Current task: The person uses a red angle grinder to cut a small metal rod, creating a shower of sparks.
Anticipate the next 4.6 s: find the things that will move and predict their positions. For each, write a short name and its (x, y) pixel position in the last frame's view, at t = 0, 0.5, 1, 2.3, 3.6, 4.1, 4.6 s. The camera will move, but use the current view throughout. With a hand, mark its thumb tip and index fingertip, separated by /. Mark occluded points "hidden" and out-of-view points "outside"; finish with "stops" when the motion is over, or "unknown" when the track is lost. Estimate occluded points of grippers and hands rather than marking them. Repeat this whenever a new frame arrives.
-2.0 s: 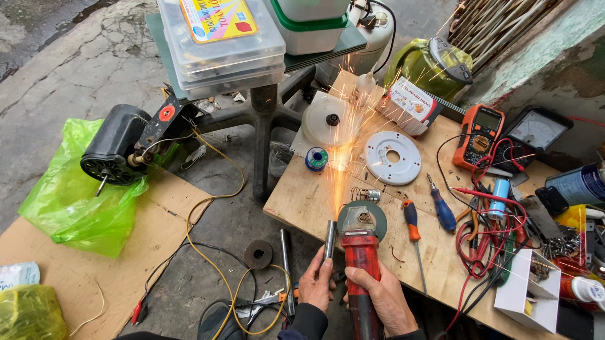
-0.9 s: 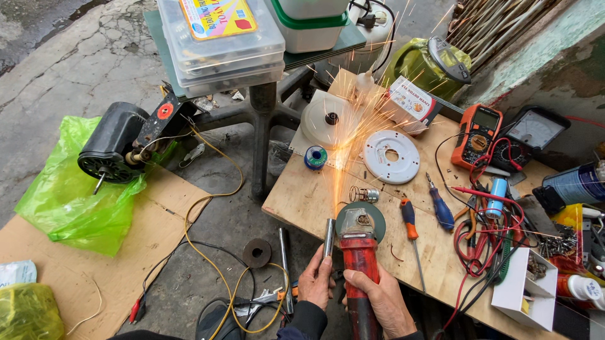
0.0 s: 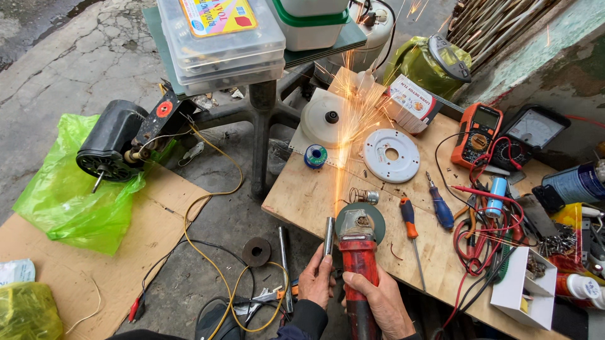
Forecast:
red angle grinder: (358, 260) (358, 261) (358, 263) (358, 266) (358, 268) (370, 265) (369, 264)
right hand: (345, 270)/(347, 270) (345, 273)/(348, 273) (344, 275)/(347, 275) (344, 279)/(346, 275) (344, 281)/(346, 277) (355, 279)/(358, 277) (354, 277)/(357, 275)

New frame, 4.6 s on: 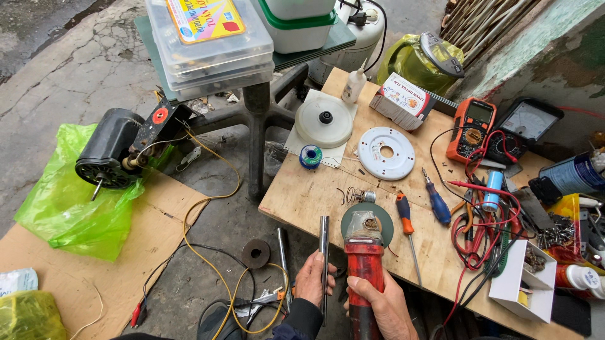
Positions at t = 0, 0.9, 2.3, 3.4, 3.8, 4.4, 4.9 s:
red angle grinder: (365, 262) (381, 261) (355, 260) stops
left hand: (320, 255)/(324, 248) (317, 274)/(310, 267) (314, 278)/(308, 266) stops
right hand: (350, 275)/(353, 273) (365, 273)/(367, 271) (340, 274)/(343, 271) stops

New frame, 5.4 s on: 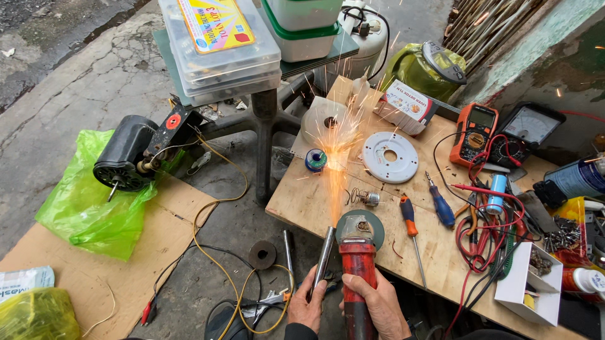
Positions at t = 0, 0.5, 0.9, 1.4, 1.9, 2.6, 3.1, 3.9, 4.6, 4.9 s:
red angle grinder: (358, 262) (357, 263) (356, 263) (356, 265) (355, 266) (355, 267) (354, 268) (355, 270) (374, 269) (381, 277)
right hand: (344, 273)/(347, 274) (343, 275)/(346, 275) (344, 277)/(347, 278) (342, 277)/(346, 277) (341, 278)/(345, 278) (340, 279)/(345, 280) (340, 280)/(345, 282) (340, 283)/(345, 282) (360, 282)/(360, 282) (368, 292)/(365, 290)

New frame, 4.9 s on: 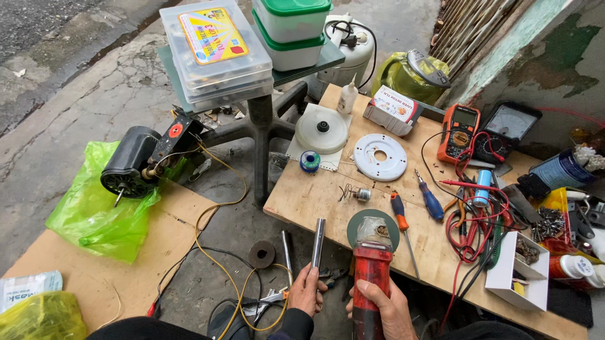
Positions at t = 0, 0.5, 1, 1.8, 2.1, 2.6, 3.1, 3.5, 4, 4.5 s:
red angle grinder: (372, 265) (374, 270) (370, 269) (358, 268) (349, 265) (344, 270) (346, 266) (345, 265) (339, 267) (334, 272)
shiny metal rod: (317, 254) (315, 256) (316, 256) (307, 245) (302, 237) stops
left hand: (313, 269)/(310, 262) (313, 272)/(308, 266) (312, 271)/(310, 266) (304, 254)/(299, 255) (295, 244)/(292, 244) stops
right hand: (360, 279)/(358, 280) (362, 284)/(360, 284) (357, 284)/(357, 283) (343, 284)/(349, 278) (335, 292)/(355, 273) (334, 305)/(354, 275) (334, 299)/(358, 270) (334, 296)/(357, 270) (328, 299)/(350, 270) (324, 304)/(347, 271)

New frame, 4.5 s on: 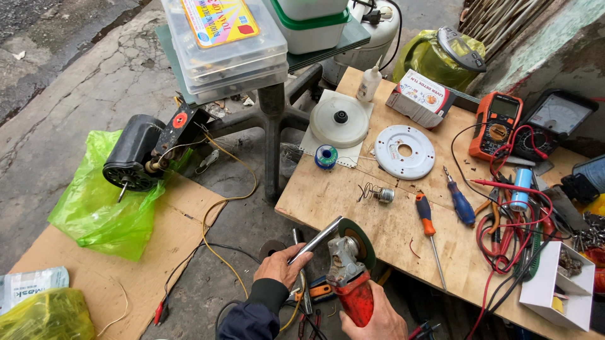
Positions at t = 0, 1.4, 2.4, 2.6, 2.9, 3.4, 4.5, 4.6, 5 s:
red angle grinder: (351, 280) (370, 274) stops
shiny metal rod: (315, 241) (327, 248) stops
left hand: (308, 255)/(303, 244) (326, 265)/(318, 254) (327, 266)/(316, 254) (325, 265)/(316, 253) (326, 265)/(316, 253) (320, 263)/(316, 256) stops
right hand: (340, 315)/(366, 279) (378, 312)/(384, 266) (372, 302)/(376, 260) (374, 301)/(374, 260) (376, 302)/(376, 260) (374, 303)/(378, 257) (376, 304)/(374, 262) (377, 303)/(375, 264) (377, 305)/(378, 266)

